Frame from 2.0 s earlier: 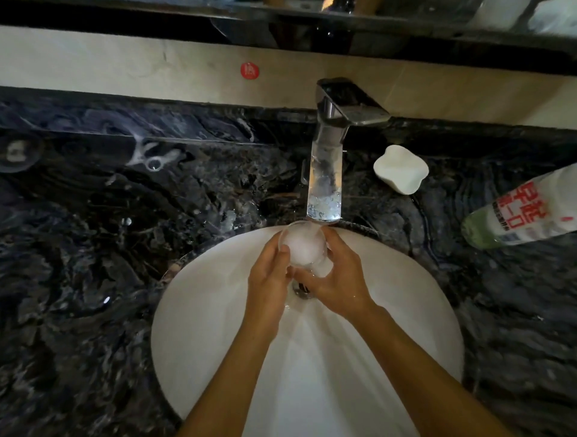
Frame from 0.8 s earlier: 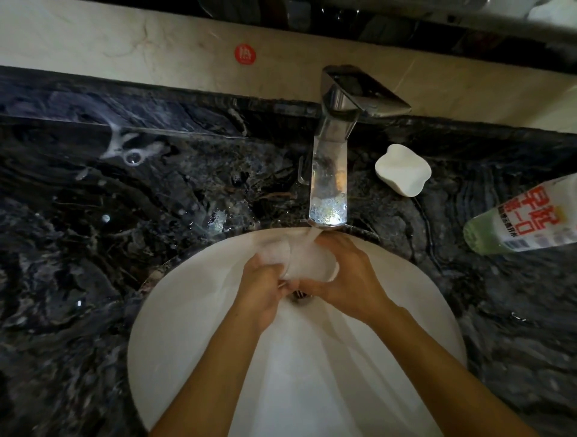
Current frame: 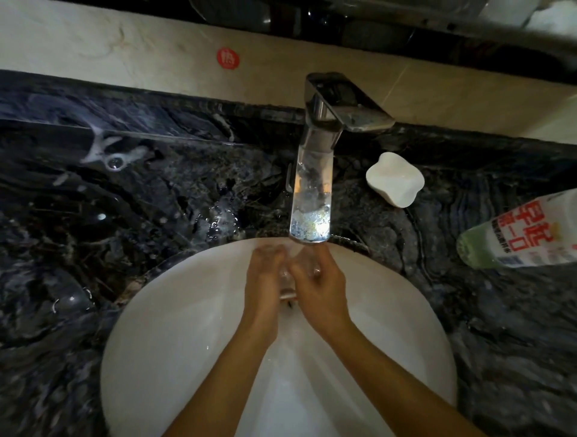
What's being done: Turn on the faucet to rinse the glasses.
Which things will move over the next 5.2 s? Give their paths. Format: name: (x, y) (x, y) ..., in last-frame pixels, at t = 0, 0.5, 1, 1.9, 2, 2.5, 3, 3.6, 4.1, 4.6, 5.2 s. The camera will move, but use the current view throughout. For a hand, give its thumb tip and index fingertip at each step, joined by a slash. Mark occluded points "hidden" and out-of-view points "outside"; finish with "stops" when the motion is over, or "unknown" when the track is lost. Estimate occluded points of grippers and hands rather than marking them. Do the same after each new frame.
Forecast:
clear drinking glass: (290, 270) (284, 277) (281, 272) (285, 268) (285, 270) (268, 279) (283, 278) (292, 269) (287, 272) (289, 269) (294, 270)
left hand: (279, 245)/(290, 246) (275, 249)/(288, 255) (268, 248)/(281, 254) (274, 242)/(284, 250) (276, 249)/(280, 245) (267, 262)/(283, 268) (273, 250)/(281, 258) (277, 246)/(286, 245) (274, 243)/(283, 247) (273, 244)/(282, 249) (296, 293)/(285, 273)
right hand: (289, 260)/(292, 251) (282, 264)/(285, 259) (279, 260)/(286, 261) (284, 258)/(290, 254) (292, 248)/(288, 247) (275, 285)/(269, 260) (285, 260)/(291, 261) (291, 254)/(291, 254) (292, 259)/(290, 254) (284, 262)/(289, 241) (280, 299)/(287, 258)

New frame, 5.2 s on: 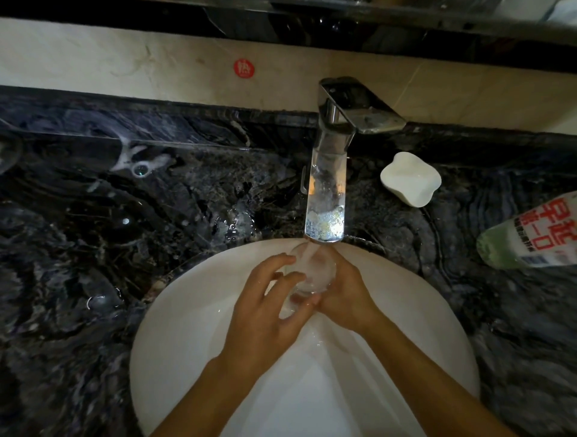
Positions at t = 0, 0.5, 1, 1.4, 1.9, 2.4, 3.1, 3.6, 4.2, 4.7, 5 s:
clear drinking glass: (310, 270) (299, 271) (294, 276) (298, 281) (317, 277) (311, 272) (311, 272) (316, 283) (336, 316) outside outside
left hand: (313, 293)/(301, 273) (329, 290)/(313, 286) (344, 295)/(312, 284) (305, 286)/(291, 276) (316, 262)/(302, 259) (286, 259)/(305, 262) (290, 256)/(308, 266) (294, 262)/(310, 270) (324, 285)/(305, 287) (233, 436)/(283, 369) outside
right hand: (297, 299)/(302, 259) (289, 293)/(299, 269) (296, 285)/(295, 264) (284, 313)/(304, 267) (310, 307)/(320, 250) (298, 279)/(316, 252) (305, 285)/(315, 257) (307, 306)/(320, 266) (318, 354)/(336, 280) outside/(324, 345) outside

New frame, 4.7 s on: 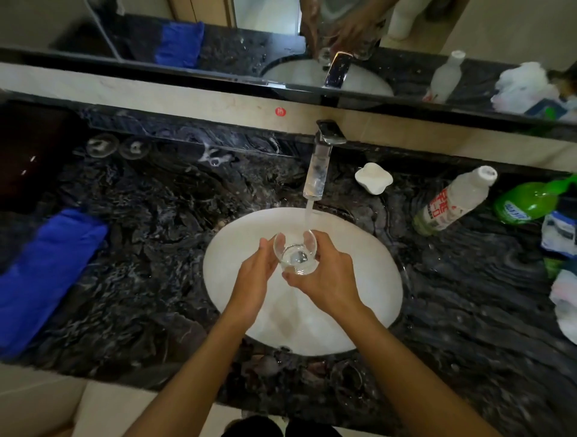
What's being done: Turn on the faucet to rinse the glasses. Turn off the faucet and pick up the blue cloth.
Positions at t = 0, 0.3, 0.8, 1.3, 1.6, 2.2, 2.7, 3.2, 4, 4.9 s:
clear drinking glass: (297, 252) (272, 292) (248, 366) (254, 383) (250, 389) (238, 377) stops
blue cloth: (45, 278) (45, 278) (45, 278) (45, 278) (45, 278) (45, 278) (45, 278) (45, 278) (45, 278) (97, 280)
left hand: (268, 239)/(287, 234) (246, 278)/(267, 266) (226, 345)/(249, 337) (232, 364)/(253, 354) (232, 361)/(253, 356) (275, 217)/(279, 211) (299, 216)/(283, 179) (289, 194)/(281, 173) (283, 193)/(273, 177) (55, 250)/(48, 236)
right hand: (283, 273)/(306, 233) (259, 308)/(286, 267) (236, 385)/(260, 338) (240, 404)/(268, 359) (227, 418)/(271, 344) (318, 231)/(334, 212) (329, 160)/(338, 136) (328, 165)/(334, 138) (342, 184)/(334, 154) (106, 244)/(115, 225)

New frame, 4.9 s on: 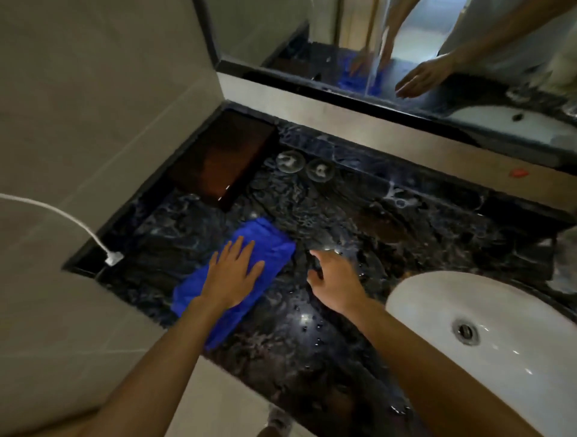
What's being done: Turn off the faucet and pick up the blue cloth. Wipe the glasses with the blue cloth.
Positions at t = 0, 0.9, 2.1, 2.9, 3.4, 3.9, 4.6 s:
blue cloth: (234, 278) (271, 269) (261, 294) (267, 291) (301, 278) (420, 313) (497, 398)
left hand: (263, 262)/(248, 243) (258, 208)/(258, 200) (238, 251)/(246, 243) (231, 271)/(239, 254) (262, 261)/(274, 250) (405, 354)/(408, 305) outside
right hand: (310, 270)/(313, 251) (302, 211)/(301, 217) (273, 260)/(275, 256) (247, 275)/(256, 264) (288, 270)/(288, 261) (475, 362)/(464, 344) outside

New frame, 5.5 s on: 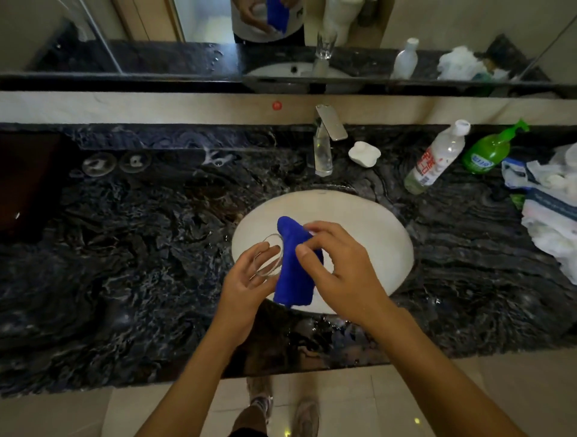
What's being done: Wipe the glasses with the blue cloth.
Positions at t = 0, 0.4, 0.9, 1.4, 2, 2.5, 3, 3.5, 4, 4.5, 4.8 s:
clear drinking glass: (268, 258) (239, 213) (257, 197) (301, 195) (313, 195) (302, 196) (305, 186) (329, 177) (320, 182) (317, 165) (322, 171)
blue cloth: (296, 262) (269, 235) (289, 223) (322, 212) (325, 218) (319, 223) (326, 216) (341, 217) (324, 219) (322, 210) (328, 215)
left hand: (283, 271)/(269, 245) (263, 228)/(264, 217) (274, 217)/(272, 202) (300, 206)/(297, 196) (317, 204)/(311, 199) (295, 205)/(290, 200) (303, 206)/(287, 196) (328, 218)/(304, 180) (322, 202)/(302, 187) (299, 169)/(298, 174) (324, 195)/(313, 175)
right hand: (298, 248)/(296, 250) (253, 217)/(267, 185) (277, 219)/(276, 180) (310, 208)/(304, 171) (310, 218)/(301, 183) (306, 222)/(300, 189) (313, 176)/(294, 172) (341, 191)/(310, 195) (330, 189)/(307, 195) (335, 189)/(328, 174) (330, 185)/(315, 185)

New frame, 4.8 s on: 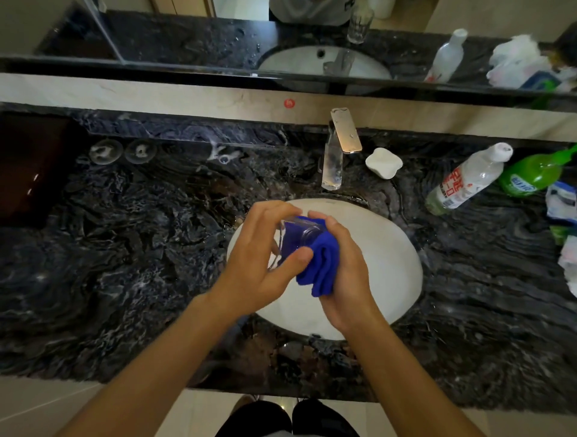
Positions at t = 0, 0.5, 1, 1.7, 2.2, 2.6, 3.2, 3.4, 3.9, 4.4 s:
clear drinking glass: (290, 241) (291, 245) (272, 238) (266, 242) (263, 239) (266, 236) (271, 260) (272, 258) (270, 256) (266, 262)
blue cloth: (317, 254) (321, 260) (296, 261) (279, 266) (277, 261) (279, 257) (292, 272) (287, 273) (289, 268) (288, 281)
left hand: (309, 242)/(303, 211) (311, 243)/(300, 213) (277, 215)/(269, 200) (243, 218)/(272, 222) (285, 220)/(278, 223) (251, 211)/(270, 229) (264, 224)/(291, 240) (267, 226)/(299, 255) (255, 214)/(288, 246) (265, 223)/(284, 247)
right hand: (323, 221)/(309, 216) (321, 225)/(305, 219) (295, 245)/(300, 209) (289, 233)/(287, 209) (290, 230)/(291, 200) (288, 224)/(286, 199) (294, 233)/(275, 213) (286, 244)/(281, 219) (294, 236)/(279, 214) (287, 238)/(266, 222)

